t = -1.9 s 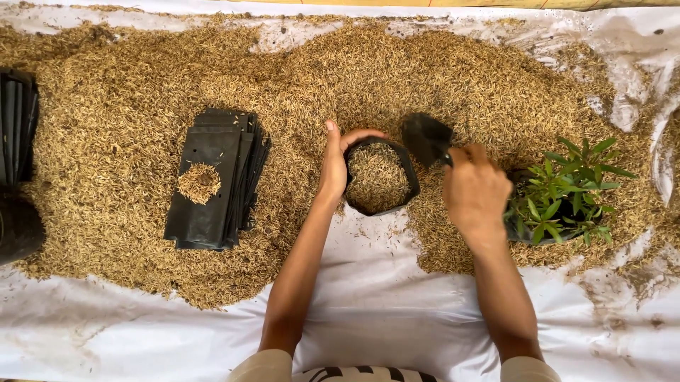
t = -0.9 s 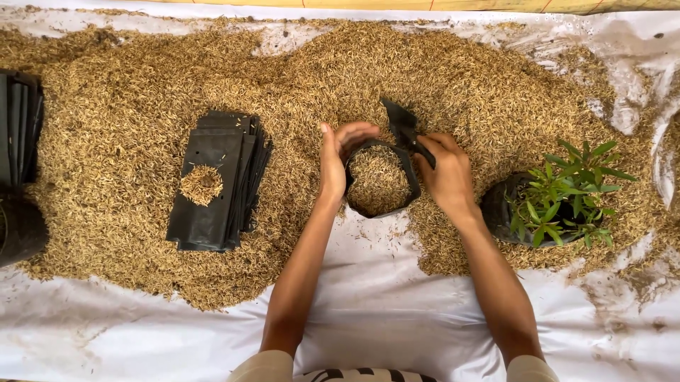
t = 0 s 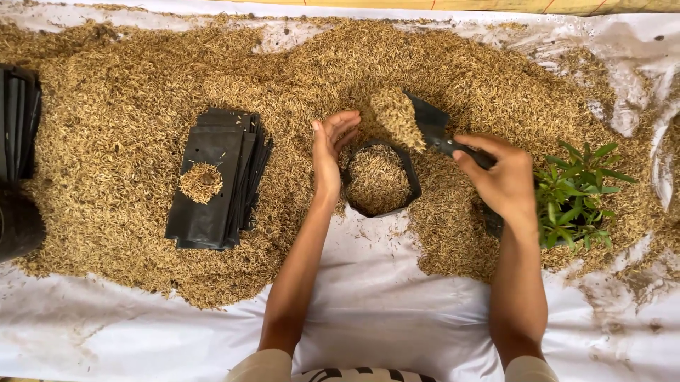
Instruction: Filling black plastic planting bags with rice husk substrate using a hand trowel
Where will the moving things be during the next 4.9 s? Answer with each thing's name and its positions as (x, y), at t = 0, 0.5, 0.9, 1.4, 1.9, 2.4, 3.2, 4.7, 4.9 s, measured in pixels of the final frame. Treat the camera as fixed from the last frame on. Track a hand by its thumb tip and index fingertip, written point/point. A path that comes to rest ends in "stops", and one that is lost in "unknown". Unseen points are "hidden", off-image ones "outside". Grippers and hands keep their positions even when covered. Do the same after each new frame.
dark metal hand trowel: (433, 131) (430, 179) (424, 177) (431, 151) (417, 140) (403, 133) (426, 126) (426, 177) (419, 178)
left hand: (312, 120)/(354, 112) (327, 126)/(375, 123) (325, 126)/(375, 125) (322, 123)/(357, 115) (312, 124)/(341, 109) (312, 124)/(341, 110) (312, 121)/(348, 109) (340, 125)/(381, 130) (341, 124)/(384, 131)
right hand: (461, 153)/(459, 142) (464, 197)/(457, 179) (463, 200)/(459, 179) (453, 173)/(449, 162) (439, 162)/(435, 149) (419, 157)/(417, 145) (455, 148)/(450, 138) (470, 212)/(461, 194) (446, 205)/(445, 162)

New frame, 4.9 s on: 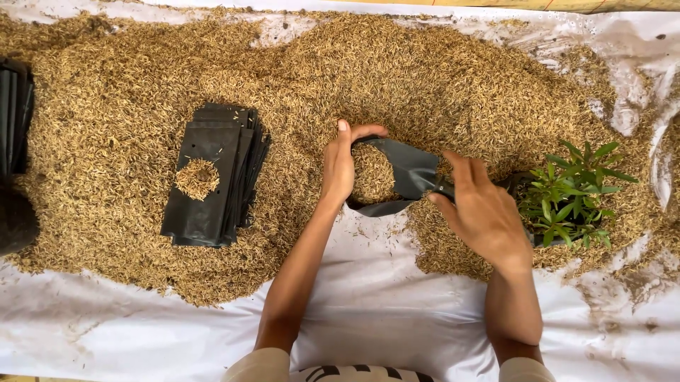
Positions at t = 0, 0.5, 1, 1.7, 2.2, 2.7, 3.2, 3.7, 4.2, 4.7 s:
dark metal hand trowel: (420, 176) (434, 158) (476, 125) (468, 138) (493, 139) (478, 145) (473, 145) (460, 136) (447, 136) (435, 146)
right hand: (446, 205)/(446, 161) (466, 176)/(464, 171) (466, 141)/(460, 143) (450, 138)/(439, 133) (490, 130)/(467, 130) (473, 141)/(461, 128) (464, 138)/(452, 127) (459, 131)/(456, 127) (448, 132)/(441, 135) (435, 138)/(428, 143)

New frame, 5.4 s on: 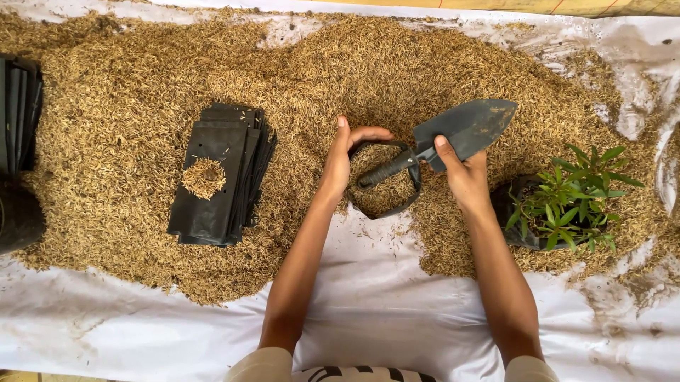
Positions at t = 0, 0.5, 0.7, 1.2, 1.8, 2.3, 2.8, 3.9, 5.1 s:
dark metal hand trowel: (444, 140) (470, 140) (491, 144) (477, 169) (470, 168) (465, 168) (461, 158) (434, 188) (464, 181)
right hand: (443, 136)/(436, 140) (467, 130)/(456, 135) (492, 141)/(481, 131) (456, 165)/(462, 154) (457, 158)/(449, 157) (452, 159)/(445, 160) (442, 149)/(440, 153) (424, 180)/(417, 184) (445, 169)/(439, 171)

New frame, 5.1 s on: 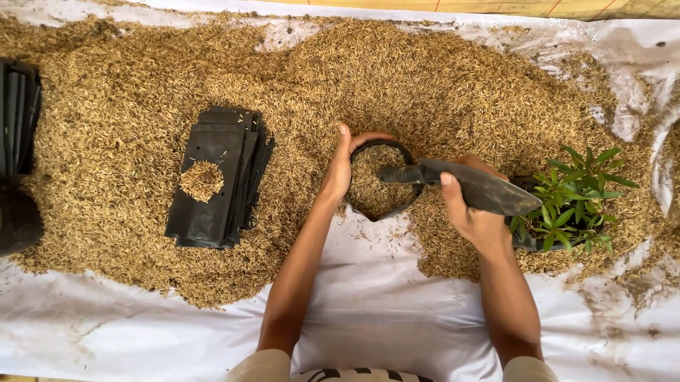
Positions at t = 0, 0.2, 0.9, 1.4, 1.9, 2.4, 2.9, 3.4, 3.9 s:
dark metal hand trowel: (460, 183) (459, 182) (456, 116) (411, 123) (396, 123) (396, 124) (433, 132) (439, 169) (450, 122)
left hand: (338, 126)/(387, 136) (339, 124)/(389, 135) (339, 124)/(386, 136) (344, 123)/(391, 136) (342, 125)/(389, 137) (341, 125)/(390, 136) (328, 120)/(363, 120) (338, 127)/(384, 133) (342, 127)/(387, 134)
right hand: (441, 170)/(435, 172) (438, 174)/(438, 177) (460, 160)/(466, 130) (425, 150)/(430, 134) (408, 155)/(408, 139) (412, 154)/(410, 139) (465, 161)/(460, 148) (482, 188)/(482, 163) (480, 147)/(483, 127)

